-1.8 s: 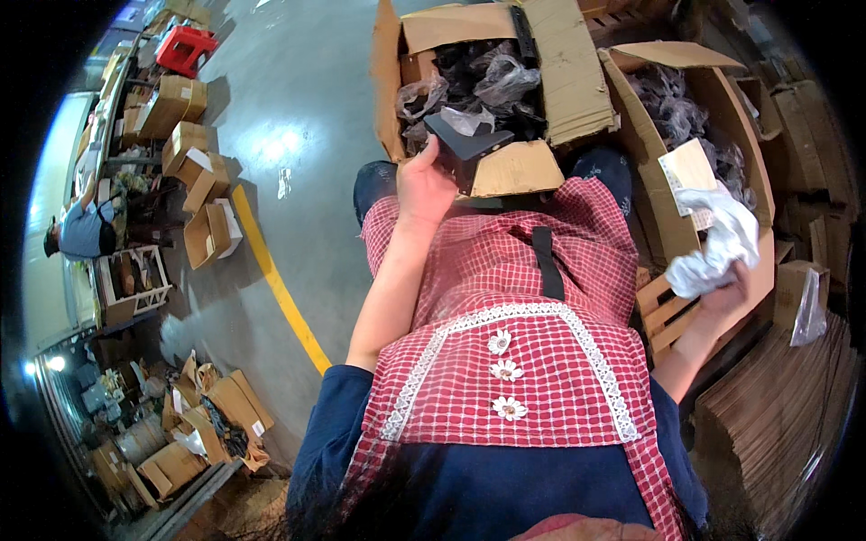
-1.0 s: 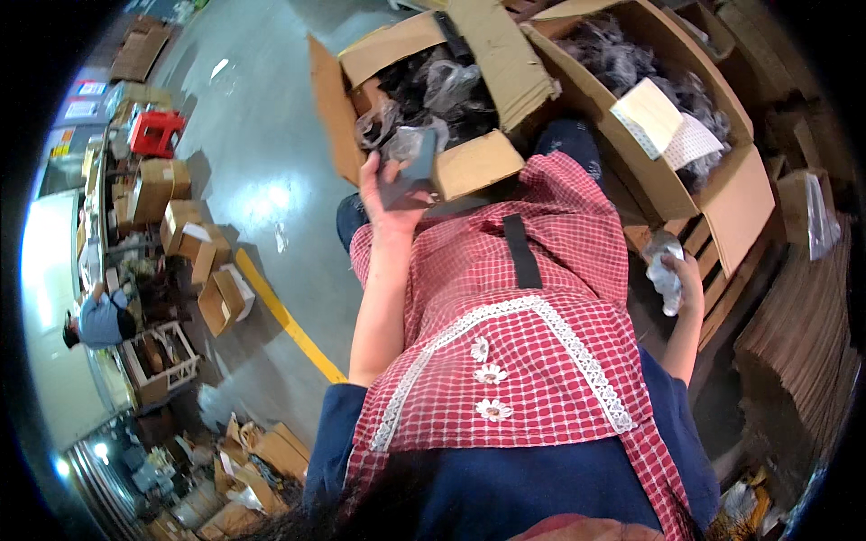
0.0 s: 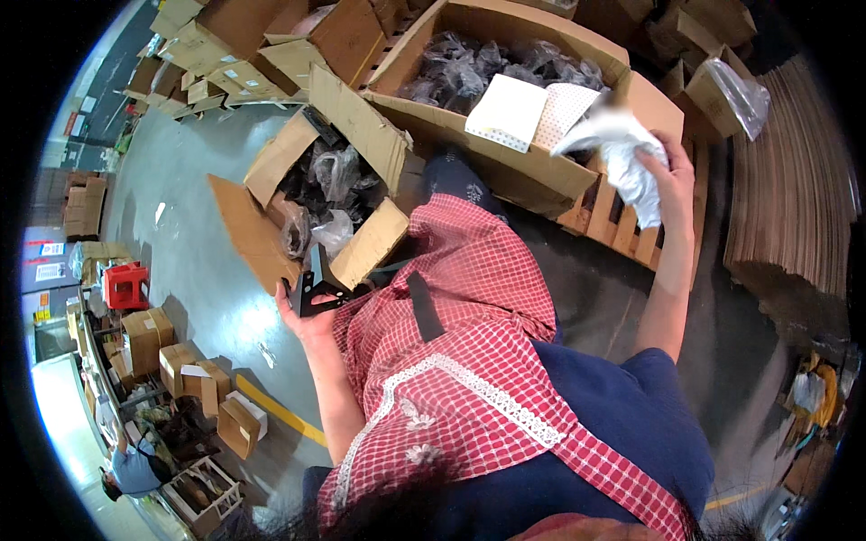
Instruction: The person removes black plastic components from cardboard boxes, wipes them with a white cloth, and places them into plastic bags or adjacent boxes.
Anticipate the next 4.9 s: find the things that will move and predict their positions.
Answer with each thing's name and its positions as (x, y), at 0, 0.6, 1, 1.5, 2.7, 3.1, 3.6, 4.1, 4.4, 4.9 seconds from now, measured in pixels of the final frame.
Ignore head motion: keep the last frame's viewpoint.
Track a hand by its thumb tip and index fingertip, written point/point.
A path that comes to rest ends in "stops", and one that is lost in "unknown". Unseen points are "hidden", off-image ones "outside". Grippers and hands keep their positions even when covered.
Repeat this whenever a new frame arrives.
stack of black Y-shaped brackets: (314, 287) (352, 272) (353, 276) (391, 249) (357, 290) (361, 290) (350, 280) (347, 285) (342, 287) (326, 286)
black Y-shaped bracket: hidden hidden hidden hidden hidden hidden hidden hidden (382, 189) (361, 188)
left hand: (278, 283)/(294, 264) (309, 259)/(325, 282) (313, 270)/(332, 287) (340, 267)/(352, 258) (326, 270)/(378, 236) (335, 260)/(374, 240) (343, 272)/(346, 247) (349, 291)/(347, 268) (344, 292)/(342, 269) (327, 292)/(322, 268)
right hand: (634, 158)/(640, 137) (443, 225)/(426, 185) (385, 266)/(382, 238) (415, 232)/(416, 187) (397, 301)/(370, 301) (399, 280)/(377, 282) (431, 229)/(418, 228) (374, 172)/(367, 169) (373, 180)/(380, 170) (356, 166)/(358, 164)

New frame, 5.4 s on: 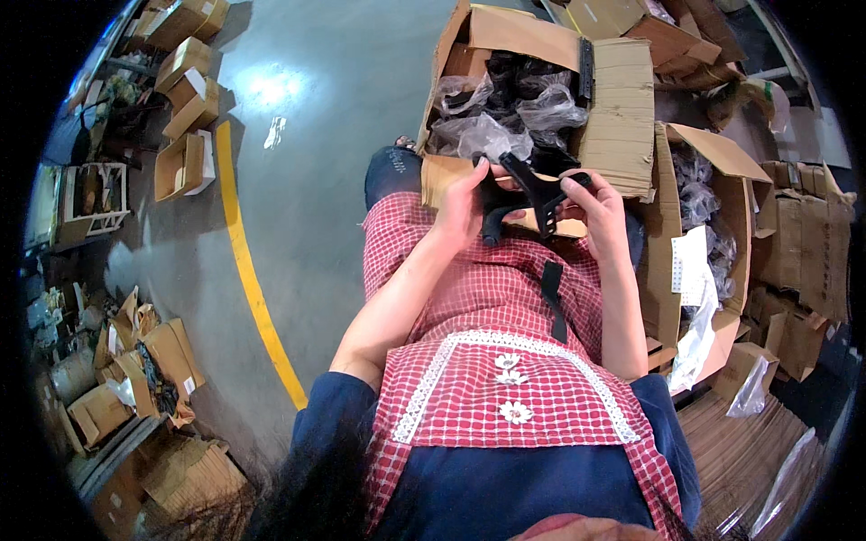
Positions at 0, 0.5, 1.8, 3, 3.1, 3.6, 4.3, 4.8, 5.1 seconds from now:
black Y-shaped bracket: (541, 191) (523, 209) (515, 208) (519, 212) (518, 212) (513, 213) (509, 207) stops
left hand: (481, 161)/(513, 170) (465, 152)/(527, 170) (493, 164)/(525, 176) (481, 156)/(528, 183) (481, 156)/(529, 183) (515, 192)/(530, 182) (470, 150)/(527, 171) (498, 172)/(525, 174) (500, 182)/(528, 174)
right hand: (570, 180)/(568, 179) (560, 199)/(557, 199) (523, 188)/(537, 186) (562, 205)/(549, 198) (561, 204)/(547, 198) (551, 190)/(540, 180) (548, 227)/(550, 213) (540, 223)/(539, 205) (551, 212)/(546, 199)

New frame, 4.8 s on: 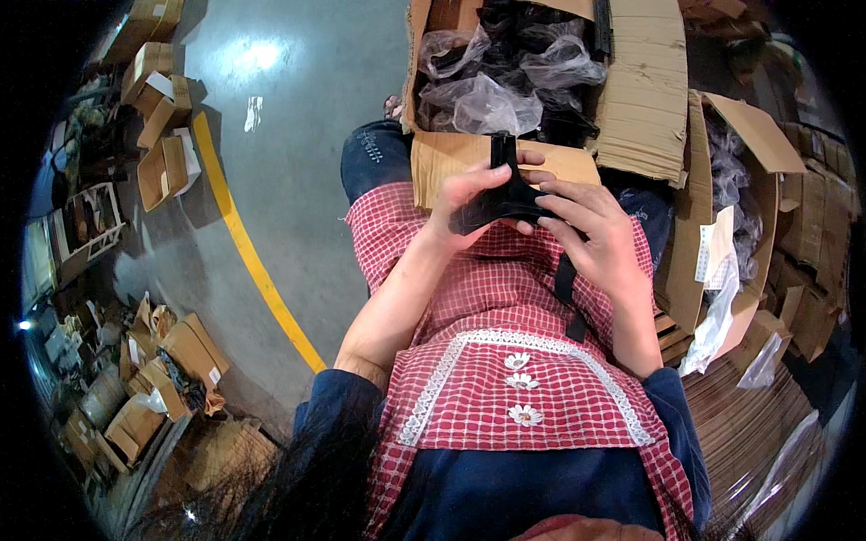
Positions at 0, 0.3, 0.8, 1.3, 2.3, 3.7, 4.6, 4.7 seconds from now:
stack of black Y-shaped brackets: (503, 197) (503, 197) (501, 188) (490, 182) (499, 185) (502, 184) (504, 213) (502, 210)
black Y-shaped bracket: (511, 200) (511, 200) (508, 189) (493, 182) (502, 186) (505, 184) (509, 213) (505, 210)
black Y-shaped bracket: hidden hidden hidden hidden (638, 133) (574, 186) (539, 221) (535, 214)
left hand: (499, 161)/(533, 154) (502, 174)/(536, 155) (507, 192)/(526, 143) (493, 163)/(496, 157) (499, 169)/(498, 163) (505, 183)/(507, 166) (492, 148)/(544, 184) (482, 146)/(541, 181)
right hand: (552, 222)/(550, 202) (566, 212)/(559, 194) (569, 199)/(564, 184) (580, 139)/(572, 135) (643, 135)/(635, 137) (603, 202)/(597, 202) (573, 233)/(565, 225) (573, 233)/(561, 217)

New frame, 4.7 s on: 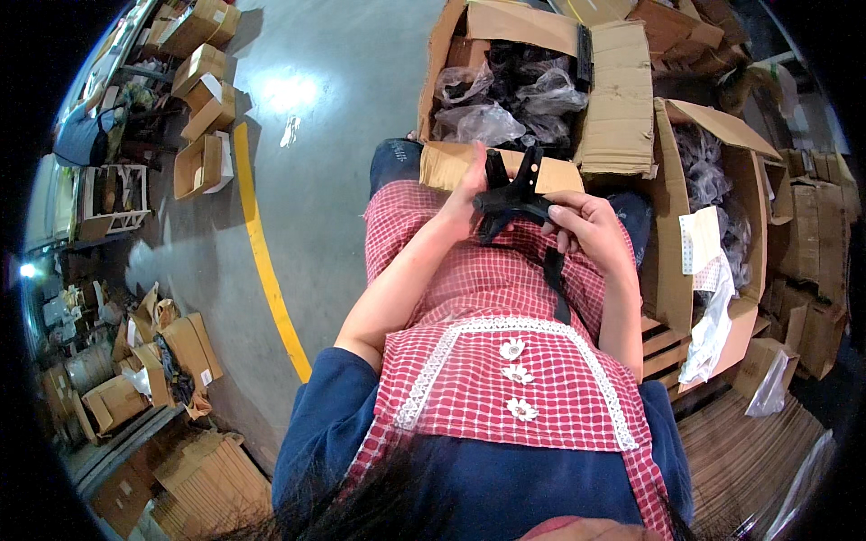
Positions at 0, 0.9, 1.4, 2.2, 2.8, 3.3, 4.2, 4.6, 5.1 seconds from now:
stack of black Y-shaped brackets: (494, 197) (487, 184) (488, 206) (490, 200) (489, 199) (495, 194) (490, 198) (524, 212) (534, 196)
black Y-shaped bracket: (497, 197) (490, 185) (492, 206) (494, 200) (493, 199) (499, 195) (492, 199) (526, 213) (536, 197)
black Y-shaped bracket: (521, 197) (507, 194) (506, 215) (506, 203) (507, 200) (555, 170) (562, 188) (571, 212) (581, 202)
left hand: (478, 142)/(527, 176) (456, 138)/(514, 165) (479, 142)/(529, 200) (469, 138)/(529, 194) (470, 138)/(523, 186) (463, 136)/(515, 172) (522, 180)/(519, 183) (560, 196)/(552, 187) (569, 188)/(558, 185)
right hand: (554, 211)/(545, 203) (539, 214)/(536, 211) (549, 206)/(545, 205) (552, 202)/(546, 198) (550, 200)/(547, 193) (603, 180)/(592, 176) (600, 174)/(592, 166) (628, 216)/(629, 197) (730, 331)/(734, 319)

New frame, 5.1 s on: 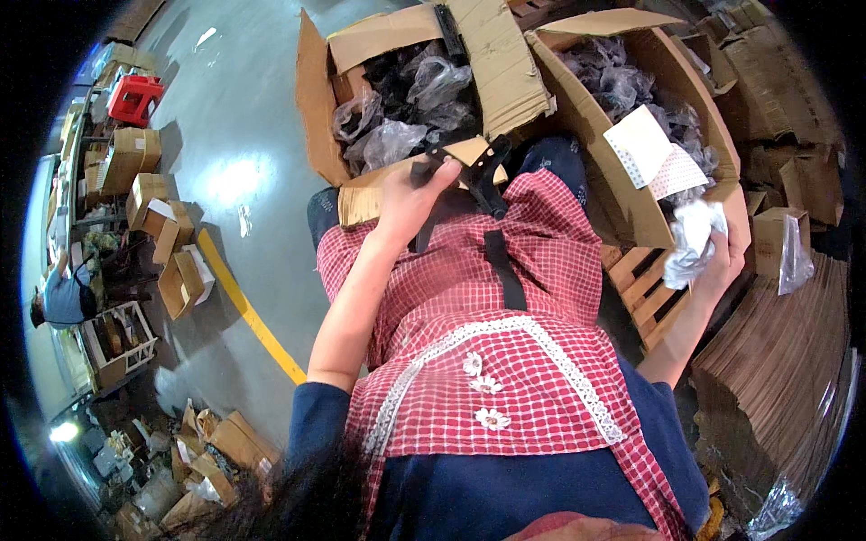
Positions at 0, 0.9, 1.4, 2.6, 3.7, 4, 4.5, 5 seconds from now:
white cloth: (694, 241) (460, 224) (463, 214) (475, 206) (502, 150) (460, 188) (518, 158) (678, 187)
stack of black Y-shaped brackets: (428, 193) (395, 156) (414, 153) (374, 215) (387, 185) (410, 167) (385, 190) (380, 203)
black Y-shaped bracket: (430, 193) (398, 156) (416, 153) (376, 215) (390, 185) (413, 167) (388, 190) (383, 204)
black Y-shaped bracket: (478, 174) (420, 166) hidden (410, 232) (433, 191) (441, 163) (446, 153) (432, 189)
left hand: (455, 169)/(449, 170) (403, 146)/(393, 147) (427, 162)/(412, 163) (401, 198)/(395, 196) (412, 179)/(395, 182) (430, 162)/(421, 167) (410, 152)/(410, 151) (400, 175)/(398, 178)
right hand: (716, 227)/(716, 212) (464, 240)/(452, 218) (439, 251)/(416, 228) (481, 235)/(441, 195) (499, 168)/(494, 132) (464, 207)/(450, 163) (528, 148)/(516, 110) (695, 177)/(709, 168)

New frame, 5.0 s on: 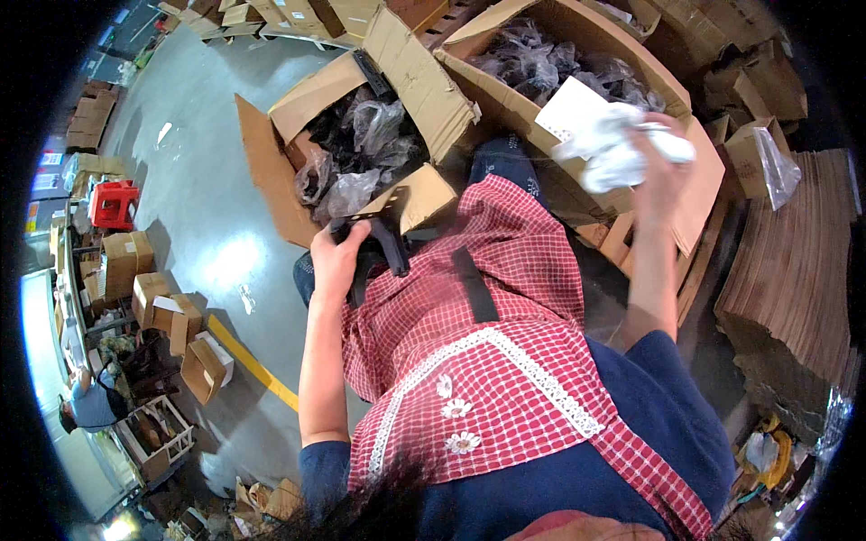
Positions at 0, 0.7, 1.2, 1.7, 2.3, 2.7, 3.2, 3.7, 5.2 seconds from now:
white cloth: (616, 146) (663, 175) stops
stack of black Y-shaped brackets: (352, 252) (391, 238) (383, 257) (385, 199) (398, 174) hidden hidden hidden hidden
black Y-shaped bracket: (355, 252) (394, 237) (385, 256) (387, 198) (400, 173) hidden hidden hidden hidden
black Y-shaped bracket: (387, 227) (419, 217) (379, 227) (366, 172) (363, 147) (363, 147) hidden hidden hidden
open cardboard box of black parts: (357, 149) (357, 149) (357, 149) (357, 149) (357, 149) (357, 149) (349, 159) (324, 179) (304, 219)
left hand: (362, 221)/(363, 224) (411, 216)/(408, 214) (394, 234)/(395, 230) (391, 201)/(390, 182) (381, 179)/(381, 173) (380, 270)/(358, 236) (334, 254)/(348, 264) (273, 260)/(283, 257) (275, 288)/(266, 309)
right hand: (635, 130)/(646, 116) (449, 199)/(443, 181) (413, 263)/(411, 234) (413, 190)/(415, 179) (448, 163)/(446, 157) (458, 159)/(472, 165) (459, 142)/(472, 137) (376, 234)/(381, 231) (301, 185)/(307, 189)

